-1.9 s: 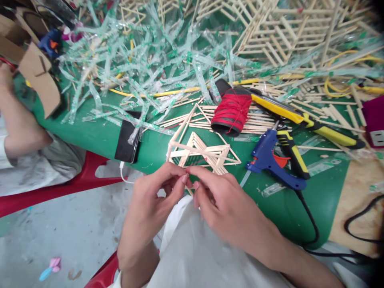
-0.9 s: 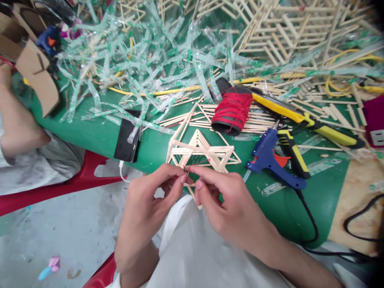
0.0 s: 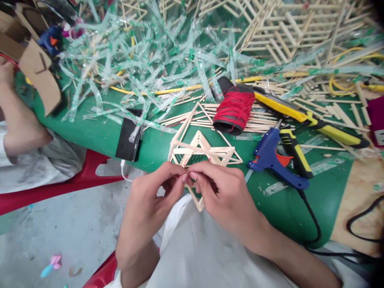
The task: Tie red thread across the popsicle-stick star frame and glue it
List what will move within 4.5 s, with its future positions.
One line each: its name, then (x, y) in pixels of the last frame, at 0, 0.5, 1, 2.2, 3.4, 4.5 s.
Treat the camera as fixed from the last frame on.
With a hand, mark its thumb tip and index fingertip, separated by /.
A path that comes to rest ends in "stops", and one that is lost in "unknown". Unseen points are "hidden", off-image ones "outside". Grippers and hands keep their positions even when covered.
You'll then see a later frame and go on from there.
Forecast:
wooden stick star frame: (200, 166) (203, 166) (197, 166) (202, 160) (198, 163) (194, 160)
blue hot glue gun: (271, 158) (271, 158) (271, 158) (271, 158) (321, 218) (232, 200)
left hand: (184, 177)/(188, 184) (179, 182)/(185, 187) (171, 184)/(175, 189) (172, 181)/(178, 182) (171, 179)/(173, 182) (168, 177)/(175, 179)

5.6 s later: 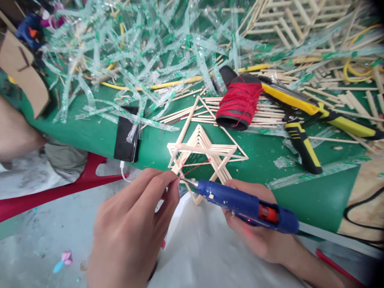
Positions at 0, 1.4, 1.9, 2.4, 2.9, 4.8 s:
blue hot glue gun: (247, 206) (244, 206) (239, 201) (238, 201) (241, 204) (296, 212)
right hand: (226, 216)/(235, 216) (226, 213)/(232, 215) (222, 210)/(227, 212) (221, 211)/(230, 212) (224, 212)/(231, 215) (282, 208)/(282, 195)

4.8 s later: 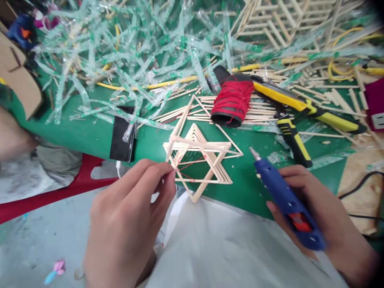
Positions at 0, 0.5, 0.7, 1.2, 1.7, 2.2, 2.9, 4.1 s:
wooden stick star frame: (196, 161) (195, 171) (195, 174) (199, 179) (199, 175) (198, 175) (202, 171) (203, 169)
blue hot glue gun: (288, 203) (263, 169) (262, 167) (264, 167) (263, 168) (260, 169) stops
short red thread strands: (183, 168) (185, 172) (186, 173) (187, 172) (186, 170) (185, 171) (190, 169) (191, 166)
left hand: (169, 173)/(172, 180) (173, 172)/(174, 181) (170, 170)/(175, 180) (170, 170)/(174, 178) (168, 166)/(172, 177) (168, 168)/(171, 179) (175, 165)/(179, 174) (178, 164)/(178, 170)
right hand: (276, 200)/(275, 188) (269, 180)/(272, 161) (265, 179)/(268, 159) (268, 177)/(272, 160) (268, 179)/(274, 161) (297, 194)/(287, 201) (284, 188)/(279, 195) (286, 186)/(282, 195)

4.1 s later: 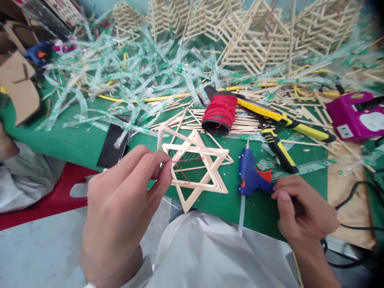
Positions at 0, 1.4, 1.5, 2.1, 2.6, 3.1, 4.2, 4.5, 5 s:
wooden stick star frame: (192, 168) (191, 170) (191, 170) (190, 172) (190, 178) (190, 175) stops
left hand: (167, 161)/(167, 169) (166, 161)/(167, 168) (167, 159)/(167, 168) (168, 160)/(173, 167) (167, 159)/(172, 167) (168, 158)/(174, 168) (173, 159)/(173, 167) stops

